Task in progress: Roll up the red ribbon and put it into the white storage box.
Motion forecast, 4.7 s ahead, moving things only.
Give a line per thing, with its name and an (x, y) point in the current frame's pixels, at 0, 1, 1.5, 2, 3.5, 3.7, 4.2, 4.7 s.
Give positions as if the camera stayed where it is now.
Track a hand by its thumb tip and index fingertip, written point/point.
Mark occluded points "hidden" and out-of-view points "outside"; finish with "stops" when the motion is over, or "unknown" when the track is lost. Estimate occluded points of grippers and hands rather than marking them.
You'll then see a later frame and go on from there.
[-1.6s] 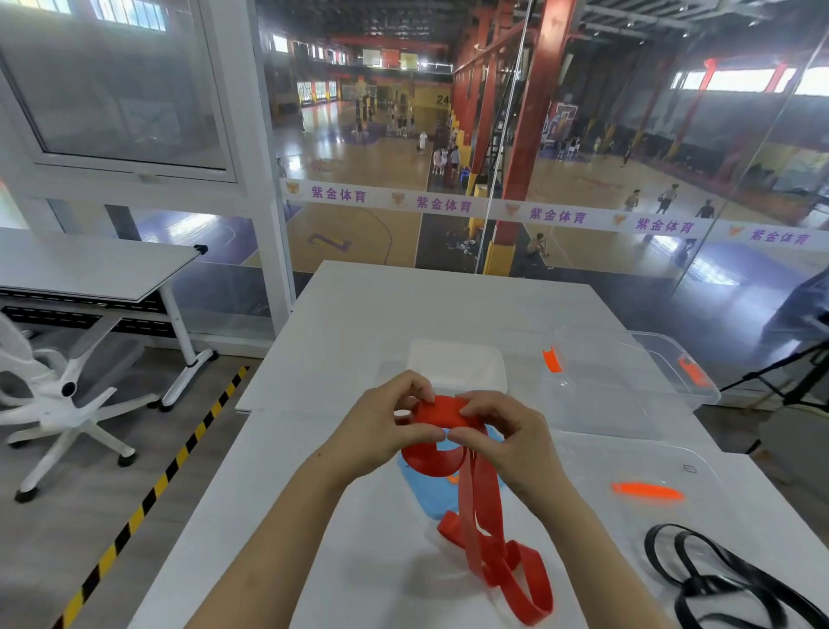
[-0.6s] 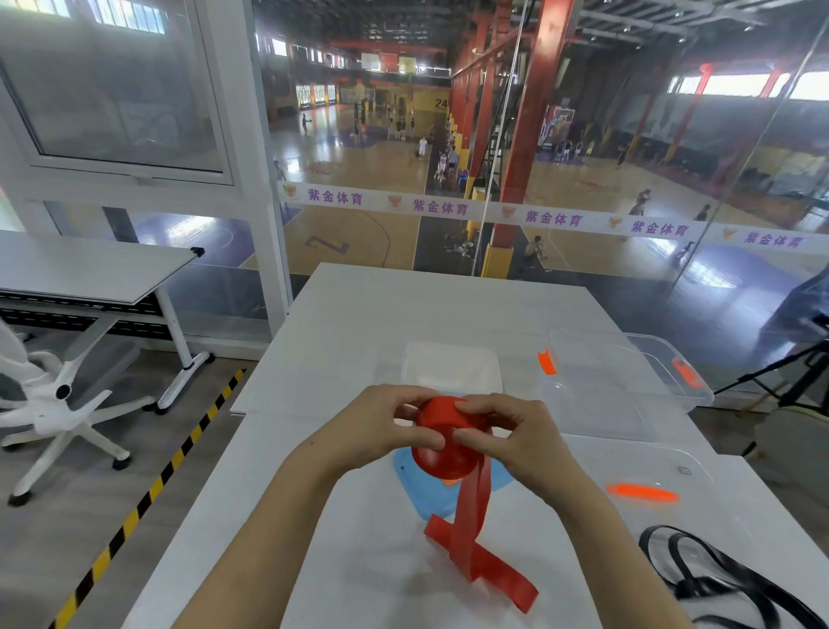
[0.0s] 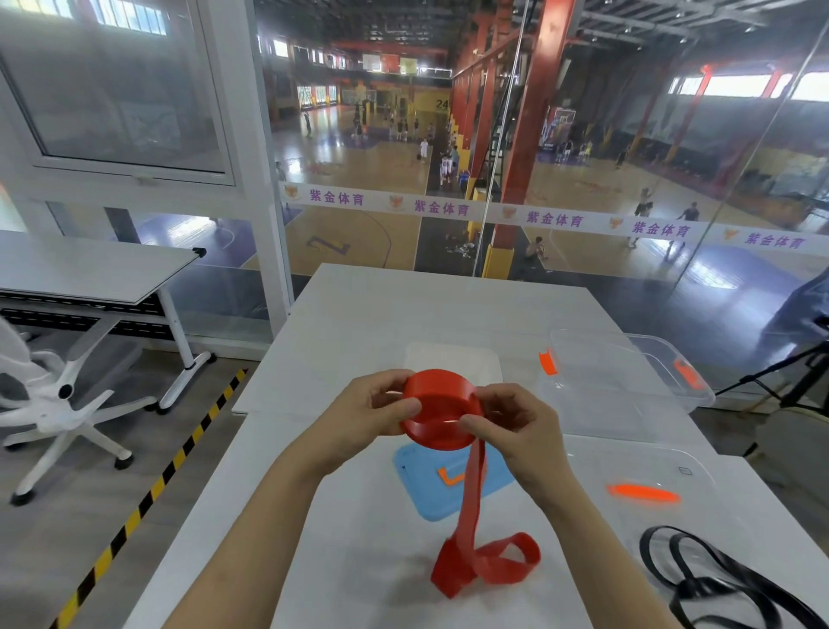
red ribbon: (448, 434) (441, 446) (446, 459) (454, 438) (452, 448) (450, 456) (446, 453) (450, 464)
left hand: (422, 399)/(432, 381) (415, 414)/(424, 396) (446, 423)/(448, 402) (436, 414)/(443, 390) (430, 405)/(436, 385) (438, 432)/(434, 393) (435, 420)/(435, 392) (443, 446)/(447, 398)
right hand: (460, 419)/(473, 399) (455, 430)/(467, 403) (449, 436)/(461, 403) (474, 424)/(497, 396) (462, 433)/(483, 399) (456, 434)/(477, 402) (454, 440)/(474, 398) (456, 446)/(475, 412)

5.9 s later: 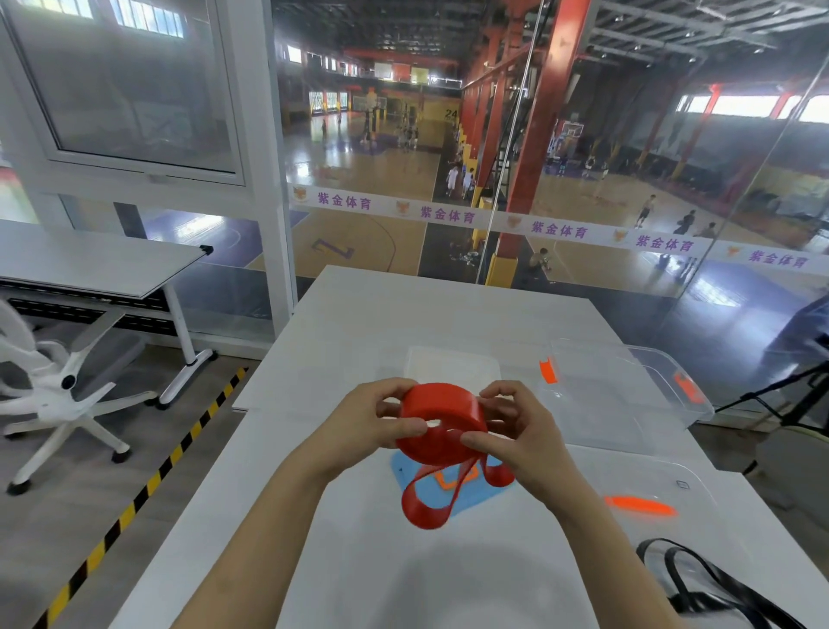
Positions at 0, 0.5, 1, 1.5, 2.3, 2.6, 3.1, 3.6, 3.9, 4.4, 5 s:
red ribbon: (443, 434) (438, 454) (427, 398) (422, 387) (408, 380) (413, 387) (424, 413) (422, 418) (424, 414) (426, 402) (434, 423)
left hand: (427, 421)/(430, 393) (439, 430)/(438, 400) (393, 369)/(400, 350) (377, 350)/(381, 335) (360, 347)/(360, 333) (381, 358)/(381, 339) (404, 385)/(404, 355) (403, 388)/(405, 359) (395, 375)/(396, 352) (393, 358)/(397, 344) (422, 382)/(425, 357)
right hand: (464, 439)/(484, 402) (442, 442)/(461, 402) (490, 427)/(477, 437) (464, 482)/(466, 457) (513, 442)/(515, 420) (482, 439)/(496, 413) (451, 422)/(456, 388) (449, 421)/(457, 395) (459, 413)/(464, 395) (451, 414)/(461, 386) (449, 412)/(457, 387)

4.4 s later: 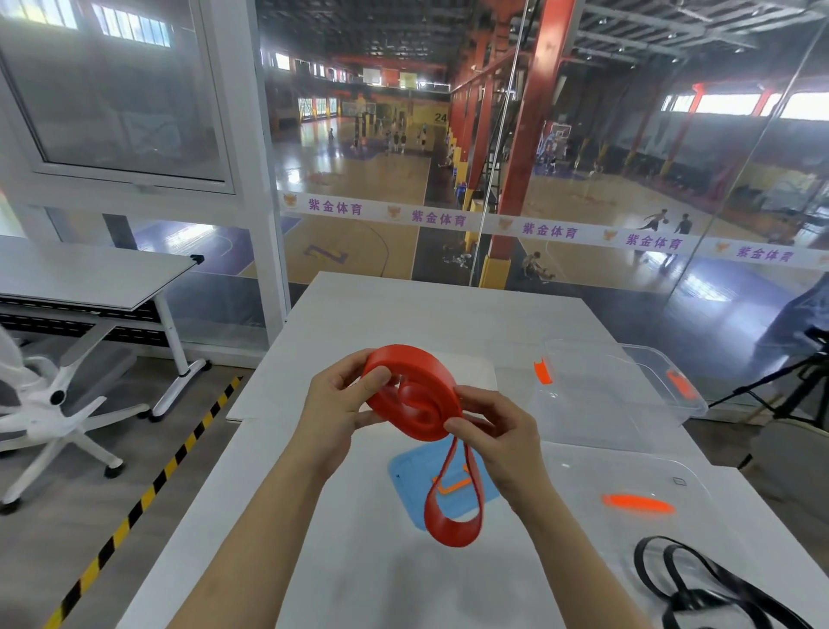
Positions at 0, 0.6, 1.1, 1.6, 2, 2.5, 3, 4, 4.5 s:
red ribbon: (420, 409) (428, 430) (425, 433) (418, 451) (421, 437) (414, 409) (437, 366) (439, 365) (429, 390)
left hand: (385, 366)/(389, 351) (416, 388)/(417, 363) (388, 369)/(404, 371) (387, 390)/(411, 394) (396, 386)/(409, 375) (380, 373)/(392, 364) (400, 347)/(415, 336) (407, 355)/(400, 348) (412, 367)/(403, 355)
right hand: (446, 420)/(454, 392) (443, 418)/(451, 393) (442, 413)/(452, 397) (427, 432)/(437, 408) (442, 419)/(447, 404) (444, 409)/(446, 398) (456, 378)/(464, 367) (454, 360)/(455, 356) (443, 386)/(445, 380)

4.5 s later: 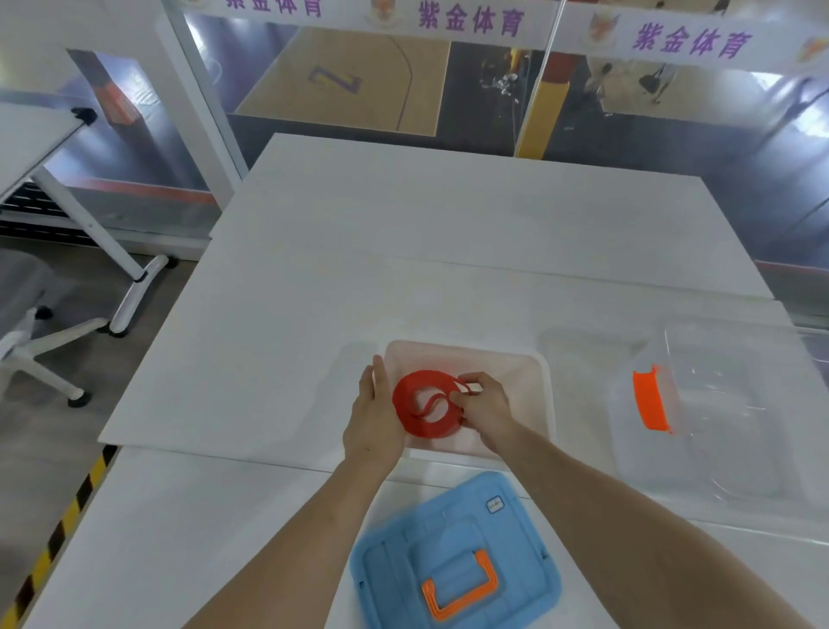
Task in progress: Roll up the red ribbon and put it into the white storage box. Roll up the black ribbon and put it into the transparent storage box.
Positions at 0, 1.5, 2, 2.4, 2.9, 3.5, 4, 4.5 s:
left hand: (391, 389)/(377, 356) (408, 473)/(406, 419) outside outside outside outside unknown
right hand: (454, 397)/(458, 382) (492, 465)/(490, 445) outside outside outside outside outside unknown

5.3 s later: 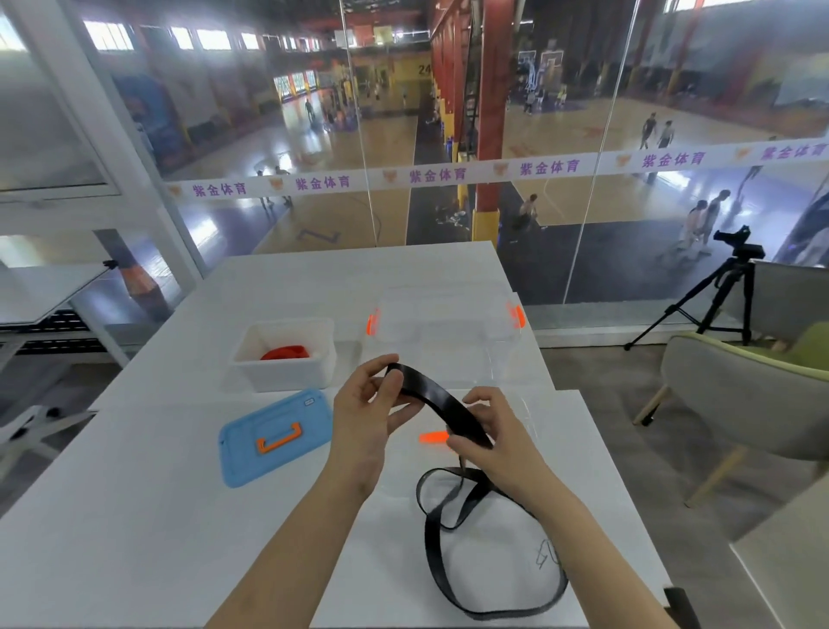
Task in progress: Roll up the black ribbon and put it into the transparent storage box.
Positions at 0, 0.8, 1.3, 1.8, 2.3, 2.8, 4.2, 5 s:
black ribbon: (473, 480) (482, 483) (479, 488) (471, 487) (452, 477) (460, 476) (472, 491) (471, 480)
left hand: (395, 375)/(400, 362) (431, 426)/(434, 412) (438, 437)/(429, 422) (412, 404)/(421, 397) (391, 373)/(408, 355) (393, 374)/(409, 352) (443, 445)/(429, 418) (448, 426)/(459, 400)
right hand: (450, 438)/(464, 409) (456, 422)/(455, 410) (455, 420)/(453, 410) (439, 433)/(451, 411) (426, 431)/(442, 403) (449, 422)/(457, 403) (456, 444)/(455, 427) (459, 421)/(461, 403)

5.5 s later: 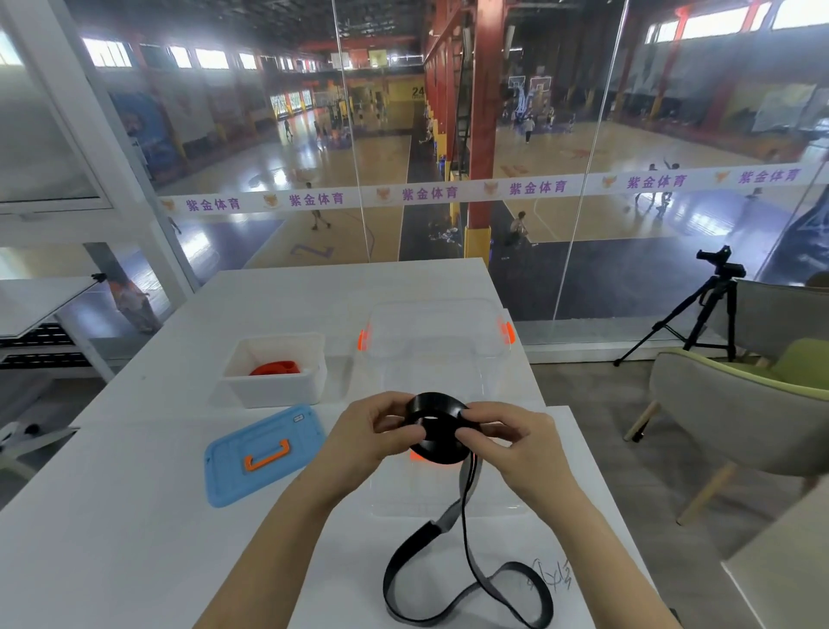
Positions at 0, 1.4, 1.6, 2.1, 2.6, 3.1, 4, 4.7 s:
black ribbon: (461, 486) (465, 489) (466, 493) (454, 479) (453, 470) (454, 470) (459, 467) (451, 455)
left hand: (420, 430)/(426, 404) (430, 447)/(436, 405) (438, 451)/(439, 413) (426, 429)/(438, 420) (414, 425)/(430, 408) (415, 434)/(425, 416) (408, 432)/(418, 411) (403, 410)/(420, 403)
right hand: (463, 432)/(463, 413) (460, 447)/(457, 415) (457, 451)/(452, 418) (458, 454)/(454, 416) (458, 456)/(458, 427) (461, 450)/(458, 420) (460, 444)/(455, 415) (457, 434)/(452, 408)

